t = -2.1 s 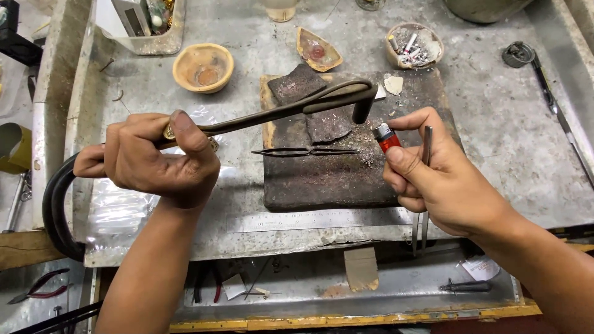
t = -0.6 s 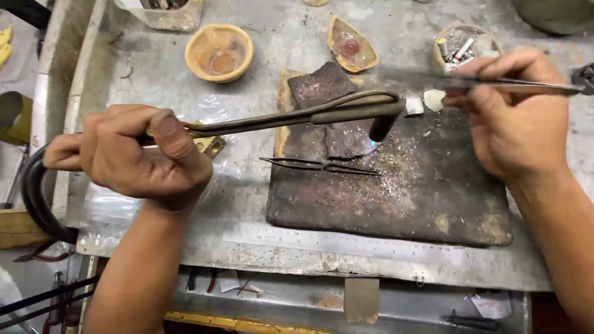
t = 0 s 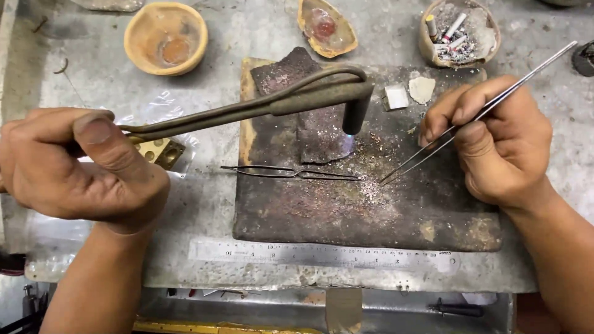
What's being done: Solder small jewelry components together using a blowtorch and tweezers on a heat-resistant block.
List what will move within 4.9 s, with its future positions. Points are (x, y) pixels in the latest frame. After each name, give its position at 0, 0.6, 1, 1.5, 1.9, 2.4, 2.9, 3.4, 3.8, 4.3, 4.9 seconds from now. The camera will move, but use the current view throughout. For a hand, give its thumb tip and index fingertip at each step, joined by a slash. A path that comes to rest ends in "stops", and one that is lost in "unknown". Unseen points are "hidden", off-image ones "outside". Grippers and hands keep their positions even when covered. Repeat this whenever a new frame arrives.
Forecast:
brass blowtorch with hose: (212, 117) (214, 112) (214, 121) (239, 149) (241, 152) (235, 145) (236, 146) (228, 147) (226, 148) (228, 146) (232, 145)
long steel tweezers: (481, 113) (475, 122) (491, 95) (469, 83) (462, 84) (456, 86) (457, 85) (453, 86) (449, 85) stops
left hand: (86, 118)/(101, 129) (87, 116)/(104, 127) (88, 127)/(106, 131) (130, 160)/(128, 143) (133, 161)/(128, 148) (115, 152)/(114, 141) (114, 152)/(114, 140) (99, 163)/(99, 143) (96, 161)/(95, 141) (99, 161)/(98, 143) (104, 160)/(101, 139)
right hand: (465, 125)/(466, 117) (458, 137)/(461, 132) (474, 105)/(477, 95) (448, 90)/(459, 81) (449, 88)/(459, 79) (447, 88)/(455, 80) (447, 88)/(456, 81) (446, 87)/(456, 78) (441, 88)/(453, 79) (439, 88)/(450, 78) (443, 87)/(456, 76)

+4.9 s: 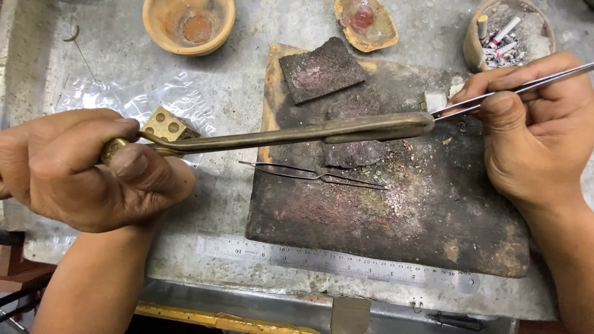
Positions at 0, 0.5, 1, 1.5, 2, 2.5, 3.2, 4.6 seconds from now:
brass blowtorch with hose: (257, 139) (251, 140) (251, 137) (250, 141) (249, 138) (250, 138) (248, 139) (274, 161)
long steel tweezers: (497, 95) (498, 95) (500, 93) (498, 95) (497, 94) (496, 93) (496, 93) (524, 104)
left hand: (119, 146)/(115, 121) (111, 147)/(113, 123) (120, 140)/(121, 123) (124, 145)/(116, 124) (109, 141)/(110, 120) (111, 143)/(107, 120) (108, 145)/(107, 121) (159, 152)/(155, 134)
right hand: (495, 96)/(508, 84) (494, 96)/(506, 85) (494, 95)/(506, 85) (489, 98)/(500, 86) (486, 96)/(495, 88) (486, 94)/(494, 86) (486, 94)/(493, 87) (514, 113)/(514, 99)

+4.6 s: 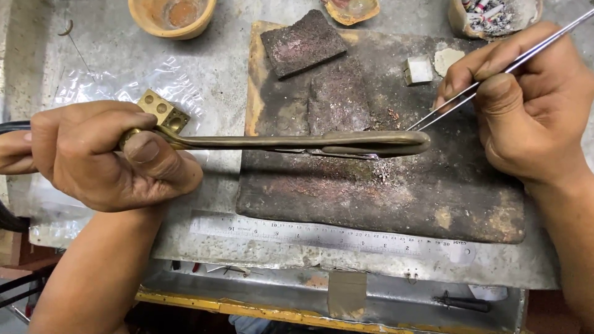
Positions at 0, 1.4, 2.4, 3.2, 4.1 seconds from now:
right hand: (492, 80)/(495, 68) (487, 85)/(491, 71) (482, 86)/(487, 70) stops

